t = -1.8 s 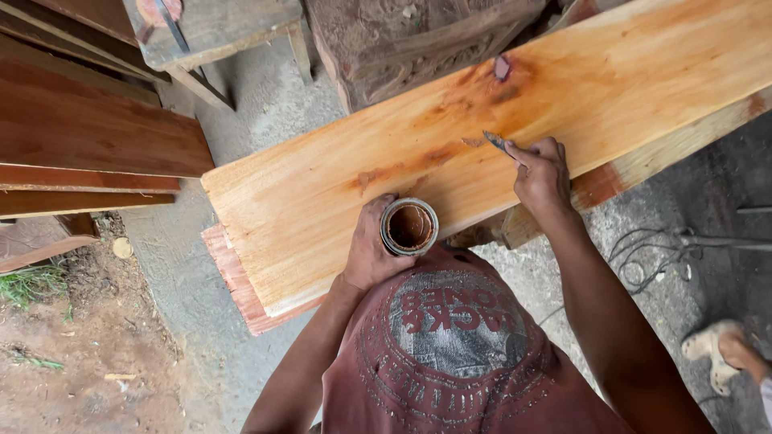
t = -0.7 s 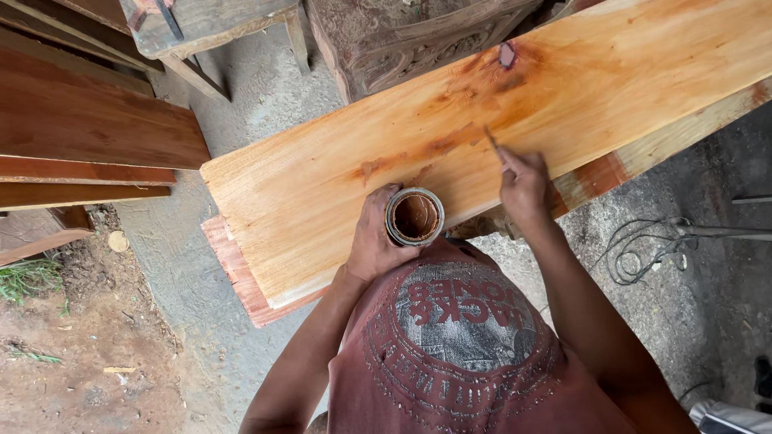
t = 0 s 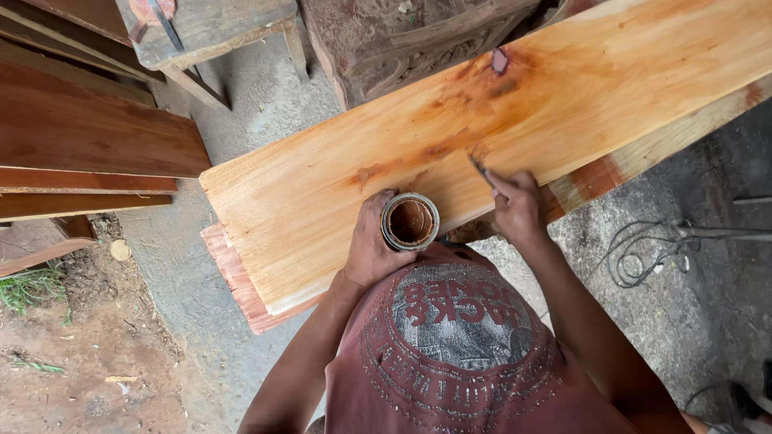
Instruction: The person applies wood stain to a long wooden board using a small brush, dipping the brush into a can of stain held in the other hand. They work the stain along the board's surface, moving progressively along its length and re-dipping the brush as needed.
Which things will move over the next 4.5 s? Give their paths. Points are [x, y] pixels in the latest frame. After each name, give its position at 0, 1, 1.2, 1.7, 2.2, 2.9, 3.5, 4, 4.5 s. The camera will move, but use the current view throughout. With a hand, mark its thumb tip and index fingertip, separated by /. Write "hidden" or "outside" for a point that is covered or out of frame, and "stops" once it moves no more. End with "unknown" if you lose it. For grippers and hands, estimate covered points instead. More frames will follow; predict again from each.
small open metal can of stain: [410, 222] [408, 223] [405, 226] [396, 228] [436, 245] [454, 231] [439, 211] [442, 207] [448, 196]
small knife-like stain applicator with dark handle: [484, 171] [494, 168] [485, 195] [517, 211] [541, 200] [558, 190] [467, 92] [482, 96] [516, 148]
left hand: [419, 248]/[391, 194] [420, 250]/[390, 193] [418, 251]/[381, 195] [410, 254]/[376, 197] [463, 270]/[412, 226] [467, 253]/[428, 214] [453, 237]/[411, 189] [452, 230]/[416, 185] [465, 217]/[422, 174]
right hand: [502, 188]/[494, 171] [506, 189]/[497, 171] [496, 209]/[489, 192] [532, 236]/[530, 215] [558, 221]/[556, 204] [576, 207]/[575, 194] [490, 102]/[485, 46] [505, 109]/[486, 59] [559, 154]/[537, 139]

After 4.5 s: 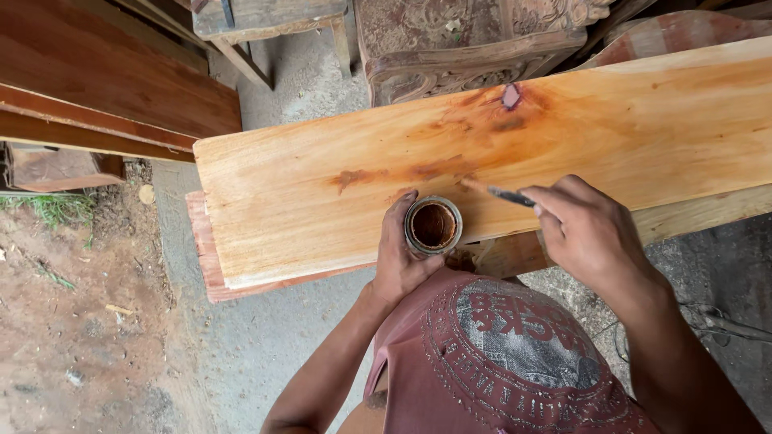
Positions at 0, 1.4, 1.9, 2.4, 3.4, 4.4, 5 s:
small open metal can of stain: [433, 225] [458, 221] [449, 226] [455, 225] stops
small knife-like stain applicator with dark handle: [507, 195] [498, 223] [522, 190] [508, 133] [482, 134] [501, 134] [502, 129]
left hand: [446, 251]/[411, 198] [460, 249]/[439, 193] [463, 253]/[429, 196] [471, 247]/[437, 197] stops
right hand: [548, 212]/[530, 191] [526, 229]/[526, 219] [545, 202]/[544, 192] [526, 154]/[517, 141] [501, 153]/[493, 137] [513, 160]/[506, 143] [509, 155]/[504, 139]

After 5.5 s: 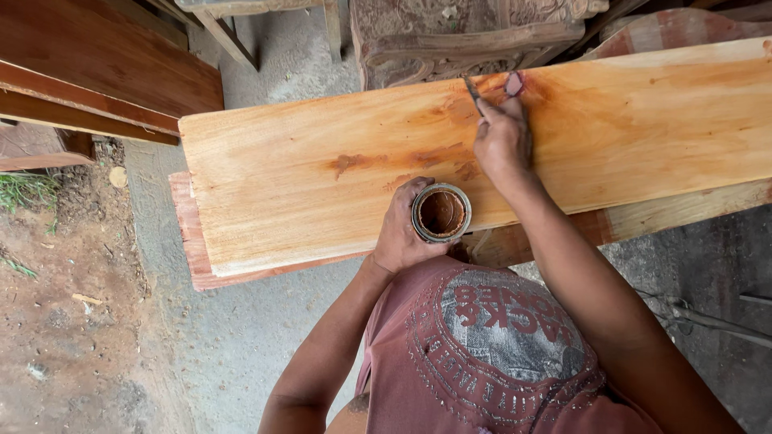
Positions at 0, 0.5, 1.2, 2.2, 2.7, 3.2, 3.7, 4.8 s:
small knife-like stain applicator with dark handle: [474, 94] [451, 117] [460, 114] [505, 116] [496, 128] [508, 127] [542, 115] [519, 137]
right hand: [480, 122]/[475, 102] [474, 131]/[465, 115] [481, 124]/[470, 107] [522, 142]/[510, 125] [519, 148]/[507, 131] [529, 147]/[515, 131] [563, 137]/[548, 121] [532, 159]/[526, 142]

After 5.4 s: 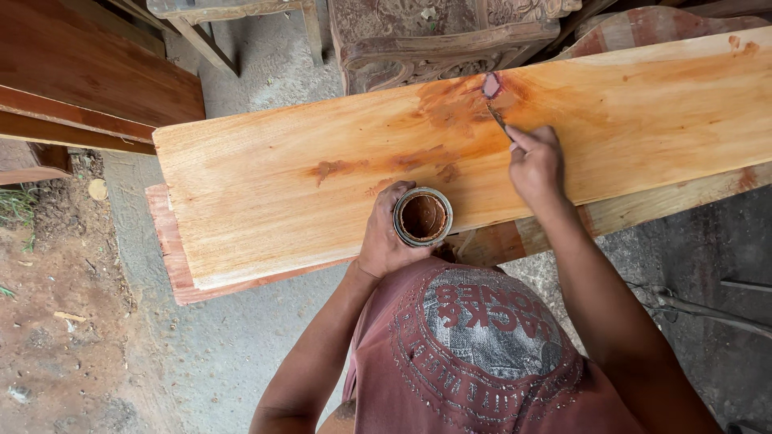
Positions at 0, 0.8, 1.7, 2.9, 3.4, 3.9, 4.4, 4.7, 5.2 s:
small open metal can of stain: [422, 217] [419, 216] [417, 218] [425, 217] [424, 216] [423, 218] [444, 215] [432, 220] [415, 218]
small knife-like stain applicator with dark handle: [501, 123] [532, 99] [530, 112] [524, 107] [513, 120] [488, 198] [454, 213] [504, 206] [516, 155]
left hand: [437, 242]/[405, 187] [433, 241]/[404, 186] [431, 245]/[401, 189] [440, 244]/[408, 187] [440, 243]/[406, 187] [439, 247]/[401, 185] [445, 247]/[436, 184] [448, 257]/[417, 182] [434, 249]/[400, 179]
right hand: [516, 144]/[506, 126] [539, 117]/[536, 97] [532, 121]/[524, 105] [539, 118]/[533, 98] [527, 144]/[518, 125] [520, 212]/[504, 197] [460, 238]/[458, 226] [540, 215]/[538, 207] [531, 180]/[525, 162]

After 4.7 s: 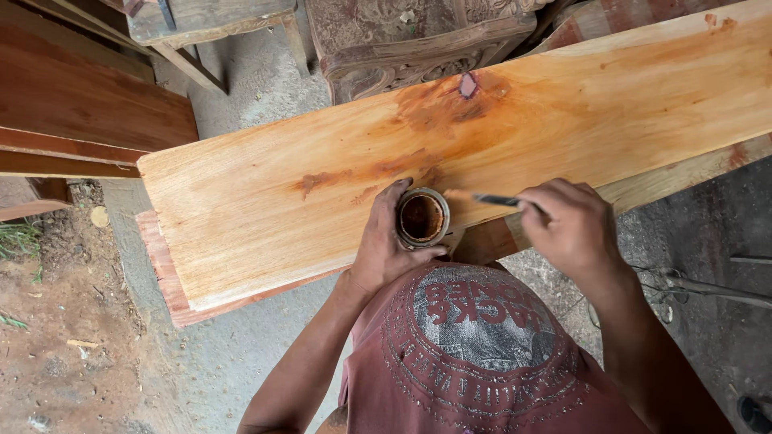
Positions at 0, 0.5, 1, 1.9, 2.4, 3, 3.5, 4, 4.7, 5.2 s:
small open metal can of stain: [422, 218] [405, 218] stops
small knife-like stain applicator with dark handle: [492, 199] [503, 147] [498, 146] [508, 149] [491, 145] [517, 131] [529, 127] [542, 119] [549, 122] [518, 111]
left hand: [442, 254]/[403, 182] [427, 247]/[387, 181] [426, 244]/[386, 181] [432, 241]/[393, 182] stops
right hand: [528, 205]/[526, 197] [520, 171]/[512, 153] [514, 173]/[507, 152] [515, 174]/[513, 157] [507, 168]/[499, 153] [528, 157]/[522, 140] [533, 148]/[528, 134] [542, 142]/[543, 124] [551, 132]/[552, 124] [531, 120]/[525, 107]

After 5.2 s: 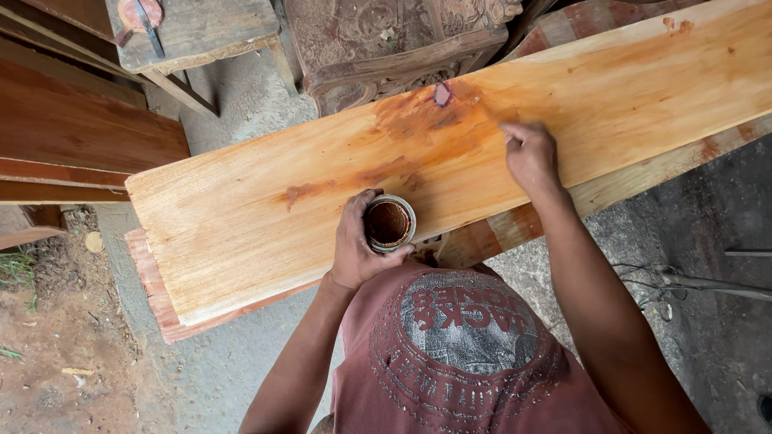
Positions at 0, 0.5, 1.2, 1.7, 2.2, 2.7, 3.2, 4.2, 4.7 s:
small open metal can of stain: [388, 223] [386, 225] [399, 223] [467, 184] [495, 181] [495, 181] [495, 181] [467, 179] [464, 176]
small knife-like stain applicator with dark handle: [496, 119] [500, 153] [538, 185] [563, 179] [584, 206] [579, 203] [556, 141] [503, 131] [478, 94]
left hand: [413, 248]/[371, 192] [412, 250]/[368, 191] [424, 234]/[368, 199] [487, 199]/[442, 159] [685, 374]/[727, 349] outside [533, 176]/[501, 150] [488, 164]/[467, 157] [482, 163]/[464, 161]
right hand: [509, 127]/[502, 115] [510, 168]/[509, 157] [551, 194]/[548, 185] [576, 187]/[571, 178] [600, 216]/[596, 205] [594, 210]/[590, 199] [572, 144]/[561, 133] [525, 126]/[514, 120] [497, 95]/[484, 90]

